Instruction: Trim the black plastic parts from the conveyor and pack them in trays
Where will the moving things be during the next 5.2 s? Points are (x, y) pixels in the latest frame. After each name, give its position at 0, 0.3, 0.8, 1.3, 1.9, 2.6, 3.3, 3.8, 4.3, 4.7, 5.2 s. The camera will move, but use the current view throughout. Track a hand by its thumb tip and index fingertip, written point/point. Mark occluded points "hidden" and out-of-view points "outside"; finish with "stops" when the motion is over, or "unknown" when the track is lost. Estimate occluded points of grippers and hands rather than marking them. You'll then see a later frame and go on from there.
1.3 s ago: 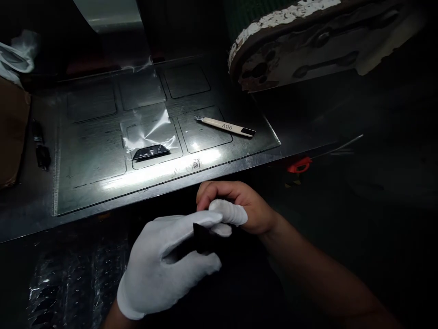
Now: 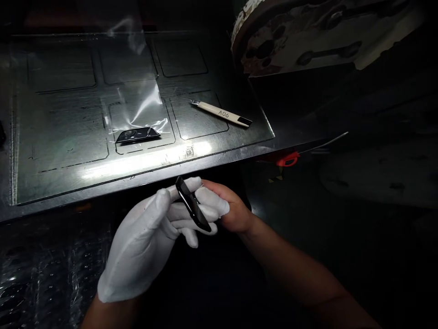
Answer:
left hand: (165, 188)/(202, 182) (167, 189)/(203, 182) (175, 190)/(207, 183) (180, 195)/(206, 181) (182, 198)/(205, 182) (182, 189)/(202, 185) (185, 188)/(202, 185) (195, 198)/(199, 185) (181, 187)/(202, 190) (178, 184)/(200, 186) (183, 196)/(199, 186)
right hand: (196, 196)/(188, 200) (196, 193)/(189, 201) (197, 197)/(182, 194) (194, 197)/(182, 192) (195, 201)/(187, 198) (193, 193)/(179, 196) (193, 192)/(177, 195) (191, 192)/(183, 201) (191, 196)/(183, 205) (191, 195)/(180, 201) (191, 194)/(182, 200)

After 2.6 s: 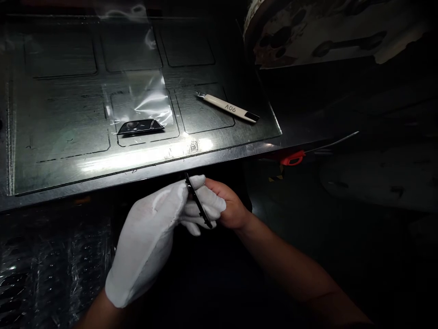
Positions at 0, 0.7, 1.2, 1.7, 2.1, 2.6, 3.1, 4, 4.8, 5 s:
black plastic part: (199, 202) (198, 201) (195, 200) (192, 202) (192, 204) (193, 203) (200, 195) (190, 226) (180, 196) (186, 205)
left hand: (188, 184)/(207, 181) (191, 183)/(207, 181) (201, 194)/(204, 180) (186, 182)/(207, 186) (183, 179)/(205, 182) (188, 191)/(204, 182) (154, 190)/(184, 175) (194, 221)/(198, 201) (186, 199)/(183, 182) (181, 203)/(187, 180)
right hand: (198, 189)/(183, 192) (198, 188)/(180, 190) (196, 187)/(186, 197) (195, 192)/(187, 201) (196, 191)/(183, 197) (195, 190)/(185, 196) (206, 199)/(207, 191) (204, 211)/(194, 209) (191, 211)/(191, 203) (198, 204)/(195, 204)

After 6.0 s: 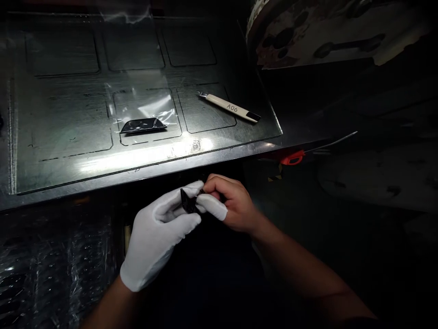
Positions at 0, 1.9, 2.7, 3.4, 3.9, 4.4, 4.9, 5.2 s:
black plastic part: (190, 204) (137, 201) (179, 206) (178, 208) (181, 203) (187, 202) (188, 208) (184, 208)
beige utility knife marked A06: (229, 107) (234, 109) (206, 193) (188, 204) (191, 201) (194, 200) stops
left hand: (204, 211)/(197, 185) (135, 192)/(140, 163) (176, 209)/(182, 182) (179, 209)/(182, 180) (175, 203)/(183, 183) (180, 202)/(196, 181) (185, 207)/(195, 183) (177, 210)/(185, 183)
right hand: (197, 203)/(205, 202) (237, 105)/(220, 96) (206, 234)/(197, 201) (209, 216)/(201, 206) (190, 231)/(195, 199) (197, 228)/(207, 204) (212, 226)/(208, 204) (203, 232)/(210, 208)

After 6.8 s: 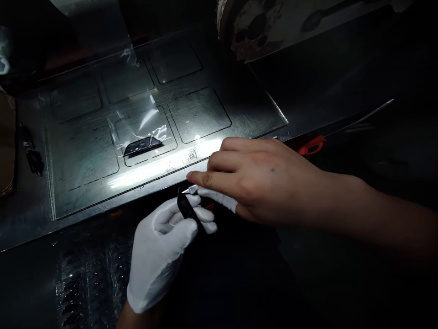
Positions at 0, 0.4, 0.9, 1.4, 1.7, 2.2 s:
black plastic part: (189, 212) (194, 220) (199, 227) (161, 219) (160, 220) (166, 215)
beige utility knife marked A06: (194, 189) (199, 190) (203, 200) (199, 210) (196, 218) (201, 216)
left hand: (198, 215)/(197, 200) (196, 216)/(206, 207) (200, 221)/(212, 214) (152, 221)/(160, 200) (153, 221)/(159, 202) (164, 215)/(167, 201)
right hand: (222, 182)/(198, 181) (222, 180)/(209, 185) (238, 185)/(231, 195) unknown

